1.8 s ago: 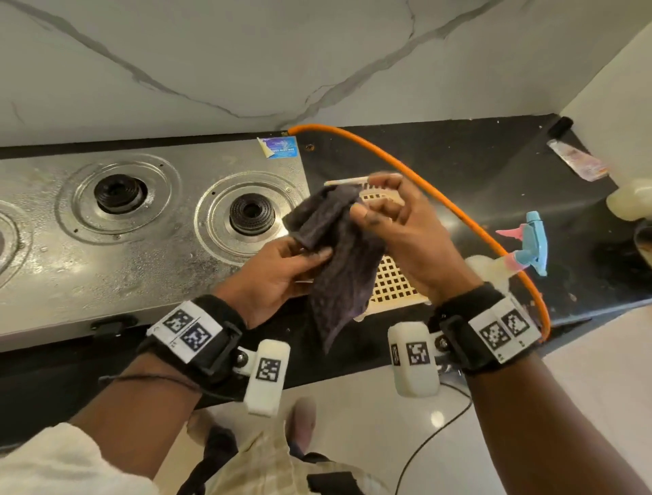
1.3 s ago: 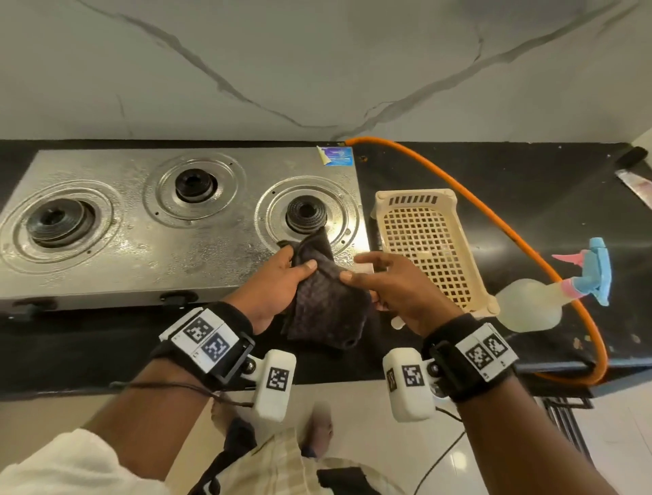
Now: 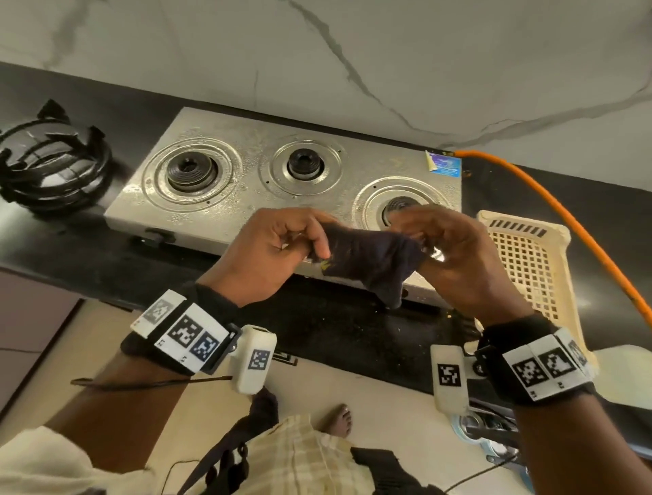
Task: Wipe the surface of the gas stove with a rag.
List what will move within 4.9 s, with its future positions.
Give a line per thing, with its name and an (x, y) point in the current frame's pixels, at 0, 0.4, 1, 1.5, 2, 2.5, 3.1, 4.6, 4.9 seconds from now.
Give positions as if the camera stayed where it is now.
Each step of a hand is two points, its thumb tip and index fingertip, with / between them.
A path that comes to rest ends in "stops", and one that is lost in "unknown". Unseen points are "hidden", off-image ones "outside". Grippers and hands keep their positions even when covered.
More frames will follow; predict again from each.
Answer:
dark cloth rag: (372, 259) (296, 246) (205, 216) (160, 210) (145, 193) (139, 193) (144, 192) (109, 213) (114, 187)
left hand: (308, 250)/(323, 255) (252, 227)/(266, 211) (158, 185)/(180, 190) (134, 188)/(151, 183) (122, 191)/(131, 174) (96, 185)/(121, 189) (121, 211)/(100, 211) (120, 227)/(115, 210) (122, 225)/(114, 208)
right hand: (401, 256)/(394, 223) (326, 239)/(318, 219) (227, 195)/(207, 174) (196, 197)/(184, 180) (157, 185)/(160, 172) (171, 172)/(155, 172) (161, 160)/(150, 182) (109, 211)/(106, 204) (104, 180)/(126, 179)

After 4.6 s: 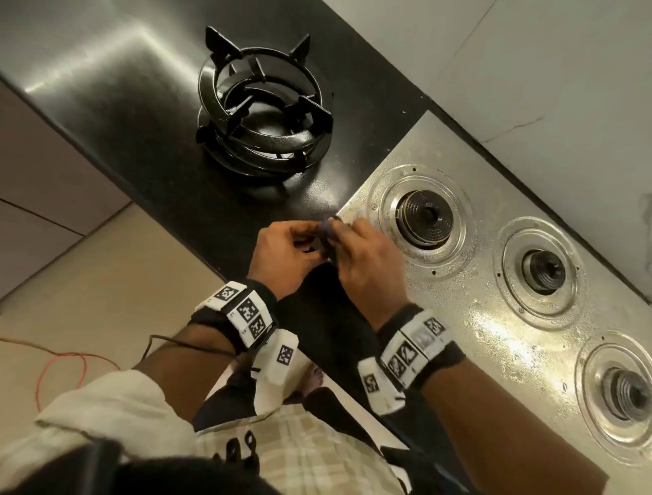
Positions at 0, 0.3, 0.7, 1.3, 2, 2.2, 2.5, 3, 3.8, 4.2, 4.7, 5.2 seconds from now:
dark cloth rag: (326, 235) (352, 211) (364, 190) (349, 224) (358, 221) (367, 204) (342, 227) (420, 296) (442, 293) (338, 227) (408, 280) (370, 193)
left hand: (329, 255)/(325, 226) (334, 256)/(324, 221) (334, 256)/(323, 219) (327, 257)/(323, 226) (339, 258)/(335, 217) (340, 259)/(336, 216) (337, 259)/(339, 212) (348, 269)/(359, 206) (345, 272)/(355, 211) (335, 259)/(343, 202) (333, 264)/(340, 206) (335, 264)/(334, 208)
right hand: (336, 241)/(331, 225) (355, 205)/(360, 201) (367, 182)/(380, 178) (351, 209)/(367, 190) (365, 203)/(380, 183) (377, 185)/(390, 174) (351, 247)/(362, 218) (430, 291)/(439, 286) (441, 301)/(446, 296) (348, 231)/(359, 205) (413, 286)/(426, 270) (382, 185)/(394, 163)

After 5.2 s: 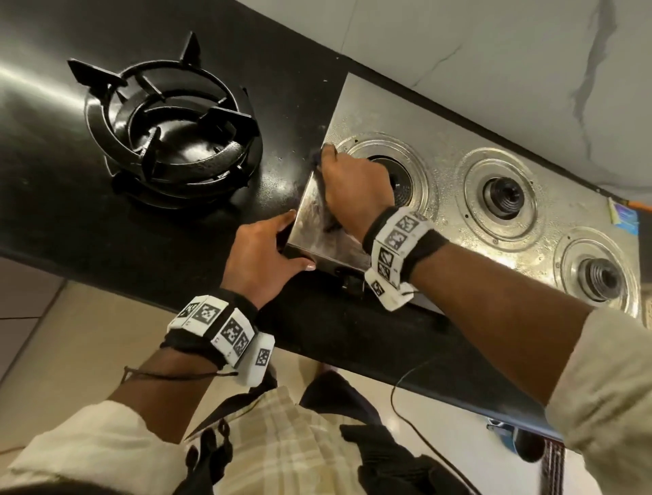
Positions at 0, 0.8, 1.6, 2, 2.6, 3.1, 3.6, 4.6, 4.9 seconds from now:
dark cloth rag: (322, 182) (304, 227) (336, 228) (395, 263) (390, 262) (439, 209) (434, 237) (417, 165) (408, 155)
left hand: (314, 266)/(292, 210) (308, 263)/(295, 220) (322, 261)/(312, 193) (361, 265)/(367, 184) (390, 218)/(379, 158) (379, 222)/(377, 162) (381, 223)/(378, 163) (383, 230)/(380, 165) (388, 225)/(381, 159)
right hand: (331, 171)/(335, 144) (313, 177)/(320, 169) (345, 224)/(347, 204) (400, 252)/(398, 238) (392, 243)/(392, 228) (438, 177)/(436, 174) (436, 206)/(429, 202) (407, 134)/(405, 139) (402, 130)/(397, 134)

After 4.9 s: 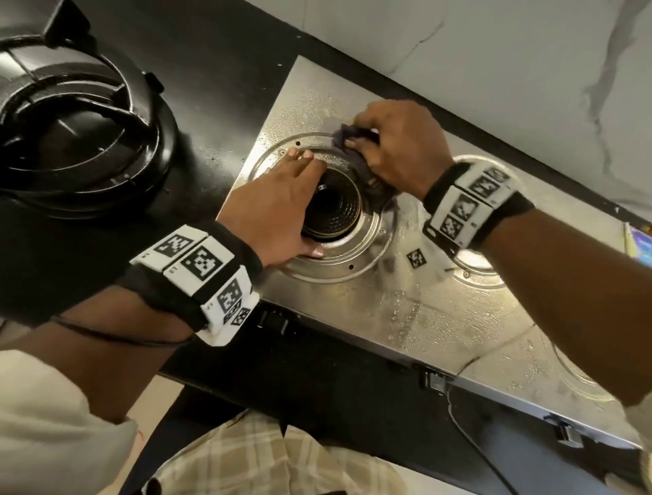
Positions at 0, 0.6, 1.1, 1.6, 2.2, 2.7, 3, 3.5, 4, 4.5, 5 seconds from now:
dark cloth rag: (362, 163) (373, 170) (374, 203) (364, 186) (345, 292) (374, 239) (335, 290) (387, 220) (382, 244) (324, 291) (316, 291)
left hand: (324, 252)/(322, 168) (323, 250)/(321, 167) (322, 252)/(321, 165) (319, 252)/(320, 165) (317, 243)/(322, 172) (320, 250)/(321, 165) (320, 238)/(322, 167) (316, 247)/(288, 168) (285, 246)/(322, 157) (309, 250)/(307, 158) (290, 246)/(294, 166)
right hand: (351, 132)/(352, 136) (354, 138)/(355, 141) (362, 171)/(360, 169) (343, 155)/(342, 156) (337, 245)/(337, 244) (372, 195)/(370, 197) (335, 245)/(336, 244) (359, 181)/(358, 181) (365, 203)/(369, 205) (330, 241)/(334, 245) (308, 240)/(308, 243)

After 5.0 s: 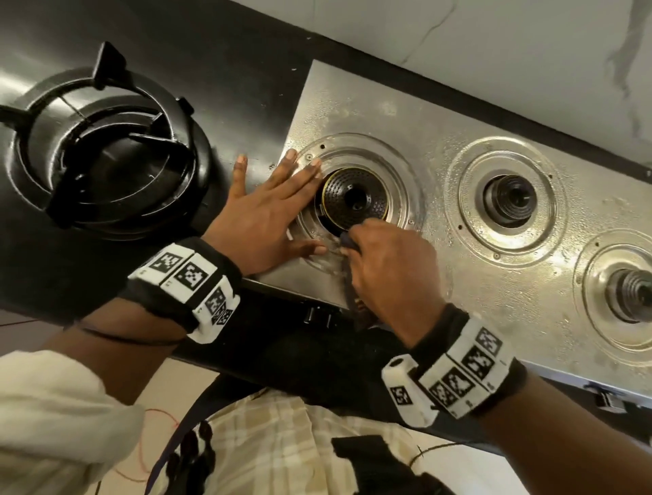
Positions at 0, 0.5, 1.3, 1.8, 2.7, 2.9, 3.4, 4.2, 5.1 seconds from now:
dark cloth rag: (356, 286) (357, 287) (315, 269) (315, 198) (360, 158) (308, 181) (370, 159) (322, 164) (304, 208)
left hand: (326, 245)/(321, 169) (323, 250)/(321, 167) (290, 255)/(272, 192) (339, 305)/(343, 281) (326, 257)/(314, 221) (333, 250)/(322, 219) (334, 262)/(320, 220) (331, 265)/(313, 233) (332, 257)/(313, 236)
right hand: (344, 239)/(343, 241) (334, 243)/(343, 249) (307, 238)/(310, 225) (298, 165)/(303, 157) (356, 158)/(341, 157) (314, 174)/(296, 185) (362, 159)/(347, 158) (317, 169)/(303, 168) (302, 205)/(288, 215)

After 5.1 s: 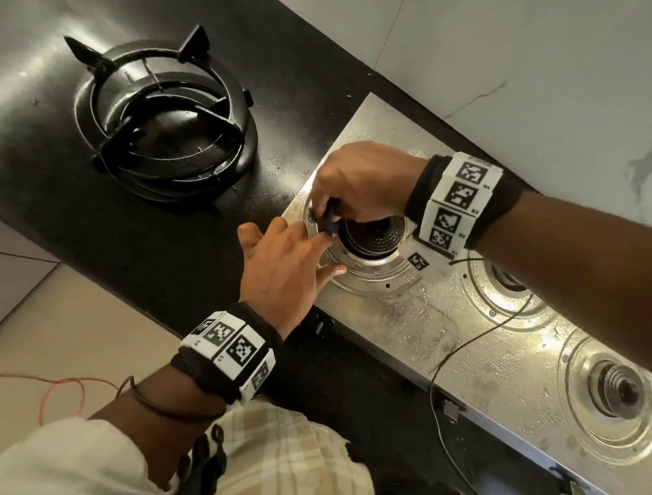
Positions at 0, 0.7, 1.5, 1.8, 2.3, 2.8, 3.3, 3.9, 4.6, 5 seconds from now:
dark cloth rag: (328, 216) (319, 176) (309, 189) (337, 156) (334, 168) (332, 210) (415, 210) (356, 272) (394, 166) (316, 172)
right hand: (327, 213)/(311, 218) (326, 171)/(312, 171) (312, 184)/(299, 187) (336, 147)/(325, 147) (338, 163)/(322, 157) (334, 212)/(316, 207) (393, 189)/(398, 188) (351, 282)/(351, 263) (388, 155)/(387, 149) (322, 169)/(310, 168)

